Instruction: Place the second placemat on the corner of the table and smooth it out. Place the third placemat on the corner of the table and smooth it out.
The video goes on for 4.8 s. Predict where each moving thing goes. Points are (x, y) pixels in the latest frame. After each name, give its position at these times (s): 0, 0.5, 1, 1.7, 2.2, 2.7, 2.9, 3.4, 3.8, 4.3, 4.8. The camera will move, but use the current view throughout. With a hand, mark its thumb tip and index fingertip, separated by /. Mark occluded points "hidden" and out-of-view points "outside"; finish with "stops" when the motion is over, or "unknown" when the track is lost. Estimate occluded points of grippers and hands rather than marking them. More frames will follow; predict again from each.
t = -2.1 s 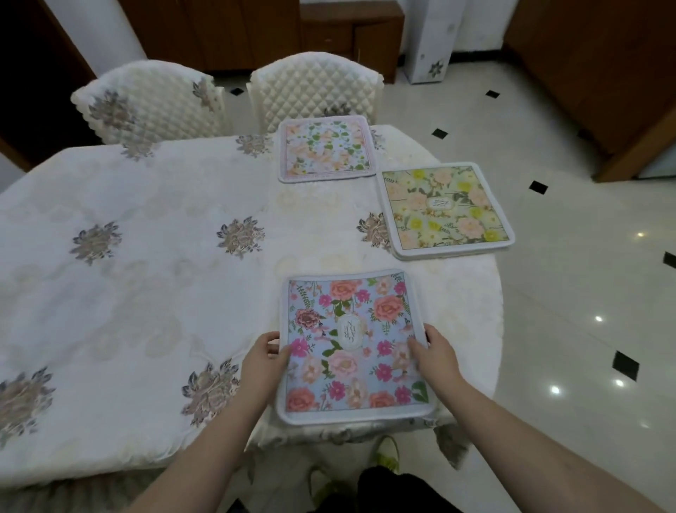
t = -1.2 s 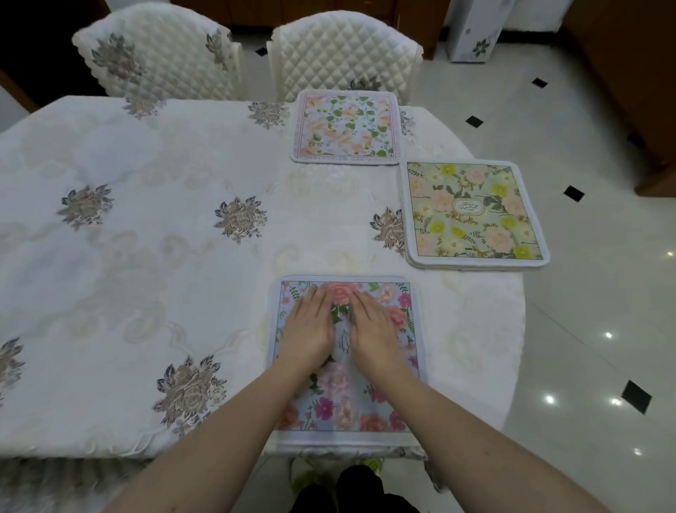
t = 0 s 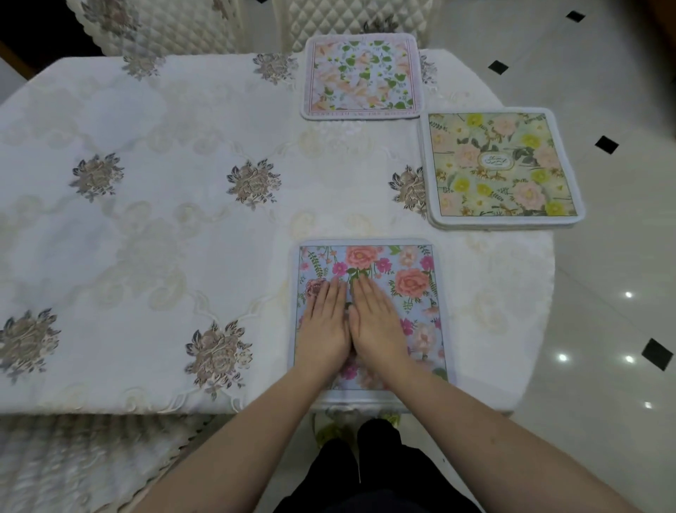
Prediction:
left hand: (344, 312)/(338, 284) (317, 337)/(303, 300) (345, 347)/(340, 316) (317, 341)/(303, 303) (315, 331)/(304, 300) (330, 328)/(307, 299) (339, 336)/(326, 318) (387, 334)/(376, 295) (464, 324)/(443, 288) (675, 337)/(649, 290) outside
right hand: (354, 304)/(360, 276) (413, 331)/(423, 300) (355, 350)/(360, 320) (422, 344)/(430, 311) (418, 342)/(432, 309) (419, 337)/(426, 303) (434, 342)/(440, 309) (502, 374)/(518, 336) (614, 388)/(636, 348) outside outside

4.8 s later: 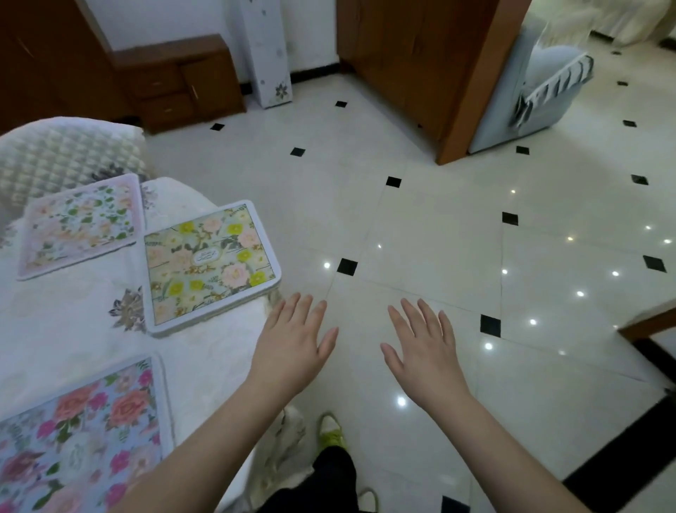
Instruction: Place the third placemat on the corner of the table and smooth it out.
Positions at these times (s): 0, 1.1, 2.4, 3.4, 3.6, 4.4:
yellow-green floral placemat: (207, 260) (207, 260) (207, 260) (207, 260) (207, 260) (210, 241)
left hand: (333, 326)/(320, 297) (322, 185)/(307, 183) (224, 230)/(192, 229) (220, 268)/(192, 299) (228, 275)/(199, 298) (222, 272)/(212, 290)
right hand: (384, 339)/(393, 303) (359, 196)/(353, 171) (227, 204)/(206, 195) (209, 229)/(184, 230) (207, 228)/(183, 228) (196, 209)/(165, 209)

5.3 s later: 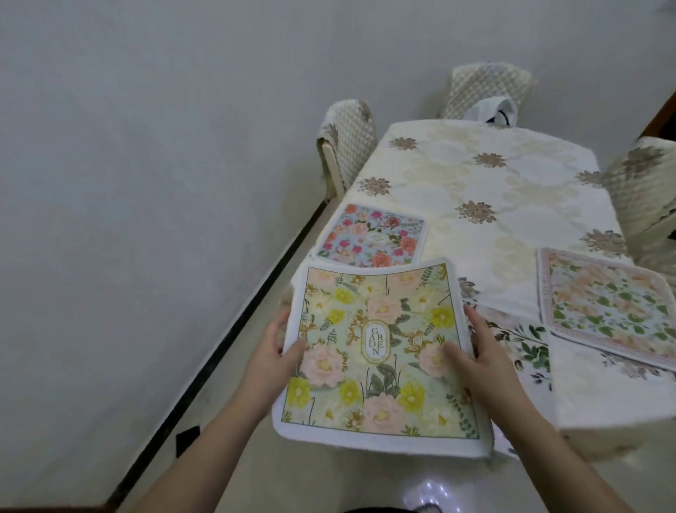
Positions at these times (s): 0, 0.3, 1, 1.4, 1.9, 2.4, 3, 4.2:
yellow-green floral placemat: (377, 349) (296, 375) (213, 361) (212, 311) (201, 280) (173, 240) (226, 193) (304, 130)
left hand: (305, 339)/(291, 308) (207, 377)/(190, 340) (109, 379)/(84, 341) (125, 316)/(101, 286) (124, 277)/(106, 254) (104, 232)/(90, 210) (176, 176)/(171, 156) (277, 112)/(278, 97)
right hand: (445, 342)/(458, 303) (348, 365)/(364, 319) (260, 337)/(271, 296) (261, 285)/(263, 252) (241, 255)/(246, 226) (204, 222)/(217, 197) (255, 182)/(266, 163) (325, 125)/(341, 111)

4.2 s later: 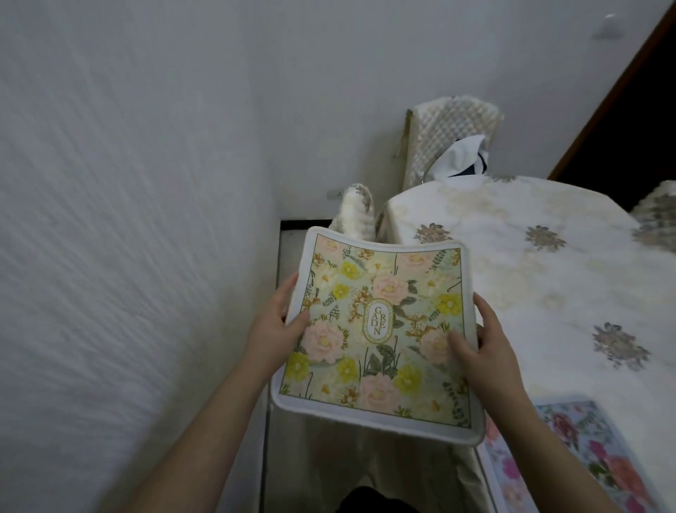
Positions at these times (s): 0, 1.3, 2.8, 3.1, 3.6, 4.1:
yellow-green floral placemat: (378, 327) (467, 247) (468, 287) stops
left hand: (310, 308)/(297, 271) (441, 214)/(452, 195) (452, 252)/(464, 243) (455, 248)/(466, 240) (442, 277)/(462, 273) (434, 258)/(450, 252)
right hand: (449, 329)/(470, 293) (508, 282)/(542, 278) (479, 325)/(504, 335) (478, 313)/(501, 319) (450, 289)/(472, 295) (463, 312)/(484, 327)

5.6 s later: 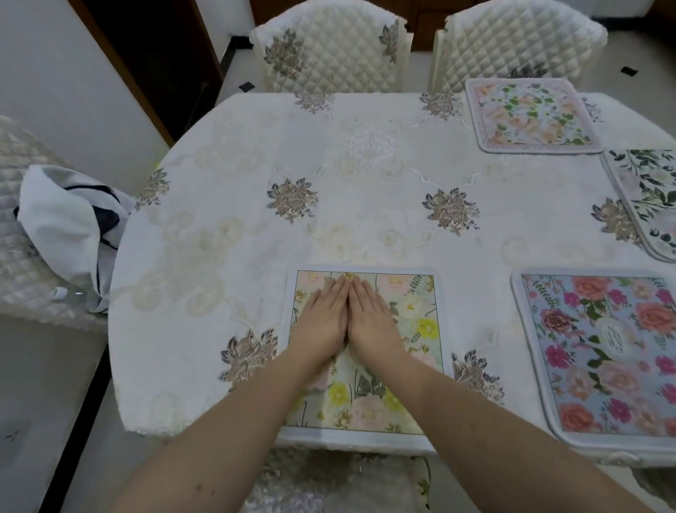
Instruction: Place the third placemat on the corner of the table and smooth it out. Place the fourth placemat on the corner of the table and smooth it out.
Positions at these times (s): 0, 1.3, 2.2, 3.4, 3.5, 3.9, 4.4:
left hand: (345, 306)/(346, 278) (305, 324)/(294, 291) (312, 411)/(303, 365) outside outside outside outside
right hand: (348, 313)/(352, 279) (419, 320)/(429, 292) (433, 412)/(437, 373) outside outside outside outside

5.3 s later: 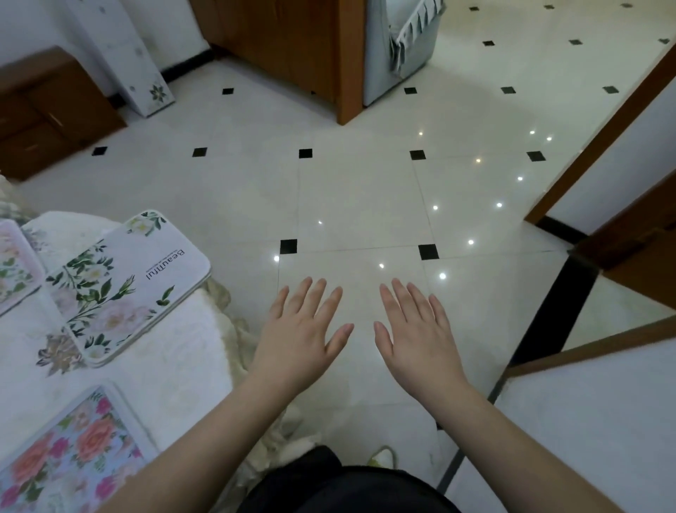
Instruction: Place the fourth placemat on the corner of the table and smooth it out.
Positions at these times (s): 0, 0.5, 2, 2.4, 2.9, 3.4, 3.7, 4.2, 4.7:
left hand: (348, 321)/(335, 285) (308, 239)/(293, 216) (202, 159)/(180, 165) (148, 174)/(127, 184) (104, 212)/(82, 233) (120, 248)/(93, 264) (143, 259)/(121, 282) (174, 272)/(156, 300) (174, 275)/(156, 302)
right hand: (379, 319)/(386, 281) (328, 237)/(332, 209) (216, 139)/(200, 126) (163, 160)/(141, 151) (113, 196)/(87, 198) (103, 224)/(73, 238) (111, 242)/(84, 260) (127, 250)/(98, 264) (119, 246)/(92, 251)

